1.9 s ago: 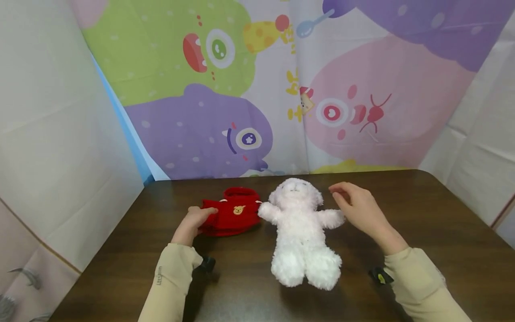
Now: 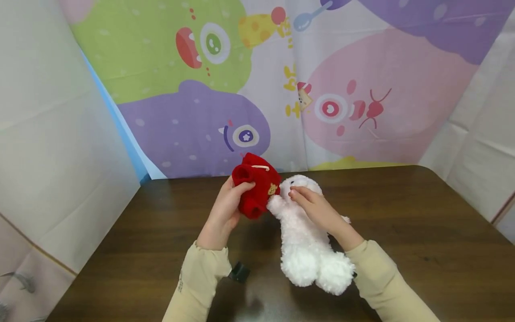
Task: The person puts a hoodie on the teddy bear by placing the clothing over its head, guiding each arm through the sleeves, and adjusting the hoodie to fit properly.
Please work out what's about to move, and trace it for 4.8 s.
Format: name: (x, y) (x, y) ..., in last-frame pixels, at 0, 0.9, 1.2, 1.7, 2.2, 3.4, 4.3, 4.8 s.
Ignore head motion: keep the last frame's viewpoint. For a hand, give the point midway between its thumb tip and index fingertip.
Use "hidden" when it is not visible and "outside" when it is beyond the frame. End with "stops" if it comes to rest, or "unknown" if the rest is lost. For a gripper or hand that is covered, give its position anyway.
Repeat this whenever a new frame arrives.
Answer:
red hoodie with bear patch: (257, 185) (277, 193) (287, 190) (287, 190) (289, 188) (291, 197) (294, 190) (289, 191)
left hand: (250, 175) (261, 172) (259, 171) (257, 172) (254, 173) (266, 179) (262, 178) (257, 177)
right hand: (286, 189) (293, 180) (305, 174) (310, 168) (312, 167) (300, 180) unknown

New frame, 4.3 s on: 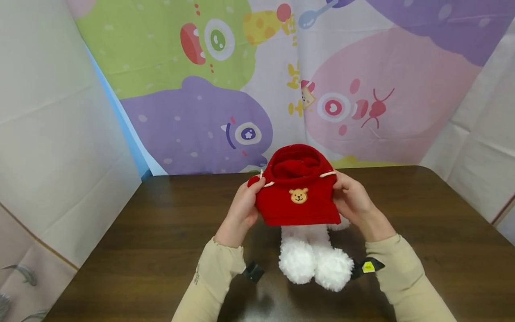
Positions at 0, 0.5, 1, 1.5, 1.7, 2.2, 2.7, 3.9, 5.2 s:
red hoodie with bear patch: (297, 188) (292, 189) (292, 188) (290, 195) (289, 196) (288, 188) (292, 197) (302, 189) (294, 197)
left hand: (265, 176) (260, 175) (256, 174) (259, 177) (257, 177) (252, 173) (262, 178) (271, 170) (254, 179)

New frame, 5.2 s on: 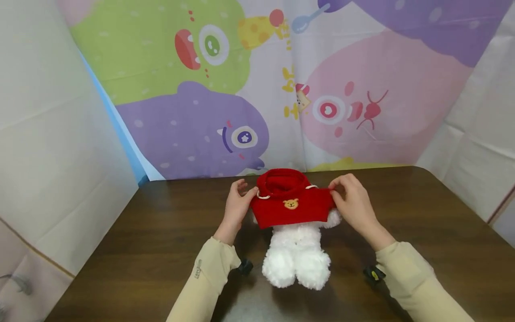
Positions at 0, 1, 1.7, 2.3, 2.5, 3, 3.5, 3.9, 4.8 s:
red hoodie with bear patch: (291, 199) (290, 193) (293, 166) (292, 171) (290, 175) (284, 176) (282, 176) (266, 181) (303, 183)
left hand: (251, 183) (259, 196) (265, 157) (277, 176) (281, 183) (279, 186) (279, 188) (278, 189) (277, 193)
right hand: (324, 190) (315, 197) (311, 161) (311, 173) (311, 182) (306, 189) (310, 189) (308, 187) (300, 193)

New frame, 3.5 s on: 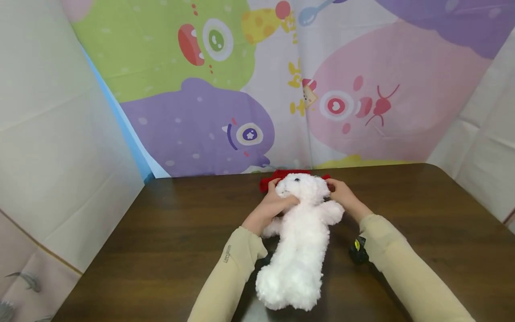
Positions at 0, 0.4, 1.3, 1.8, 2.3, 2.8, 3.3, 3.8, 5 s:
red hoodie with bear patch: (287, 174) (272, 180) (309, 181) (300, 180) (300, 180) (297, 181) (297, 179) (303, 173) (301, 181)
white plush teddy bear: (303, 237) (302, 240) (306, 240) (307, 241) (313, 240) (314, 244) (313, 244) (318, 242) (311, 247)
left hand: (285, 187) (284, 187) (283, 191) (284, 192) (279, 192) (279, 197) (277, 202) (280, 193) (283, 192)
right hand: (316, 187) (314, 185) (306, 191) (305, 202) (310, 199) (307, 198) (308, 196) (310, 189) (312, 201)

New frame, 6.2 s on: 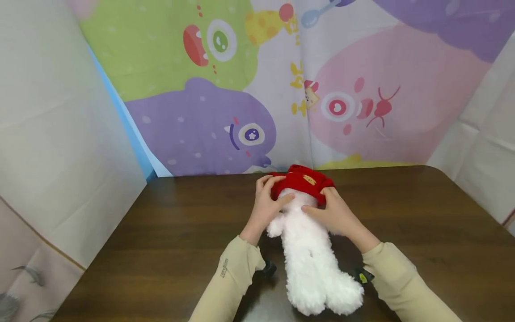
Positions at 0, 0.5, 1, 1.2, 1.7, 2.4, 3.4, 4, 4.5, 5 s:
red hoodie with bear patch: (302, 182) (303, 179) (312, 181) (312, 181) (309, 183) (304, 179) (309, 172) (301, 177) (303, 185) (299, 186)
white plush teddy bear: (308, 244) (310, 243) (314, 243) (315, 243) (312, 241) (308, 239) (305, 229) (304, 235) (311, 236) (305, 233)
left hand: (284, 185) (283, 195) (295, 200) (295, 203) (287, 200) (288, 193) (291, 189) (295, 190) (289, 191) (291, 188)
right hand: (304, 200) (307, 197) (316, 191) (317, 190) (315, 193) (311, 193) (316, 191) (308, 188) (299, 199) (303, 191)

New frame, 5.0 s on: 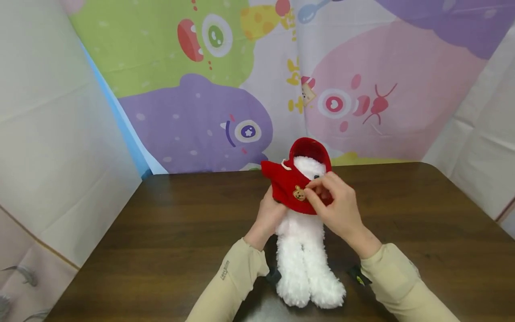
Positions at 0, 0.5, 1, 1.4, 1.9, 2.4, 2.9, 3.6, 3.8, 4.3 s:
red hoodie with bear patch: (295, 183) (312, 188) (314, 189) (304, 187) (309, 186) (312, 189) (311, 205) (312, 210) (313, 200) (311, 193)
white plush teddy bear: (302, 231) (306, 239) (307, 240) (311, 233) (301, 230) (304, 236) (318, 252) (330, 256) (325, 248) (310, 240)
left hand: (287, 186) (298, 190) (296, 195) (293, 184) (291, 179) (297, 186) (280, 183) (286, 199) (284, 190) (282, 179)
right hand: (300, 189) (304, 179) (300, 186) (322, 167) (323, 174) (324, 176) (315, 186) (312, 187) (318, 179) (321, 172)

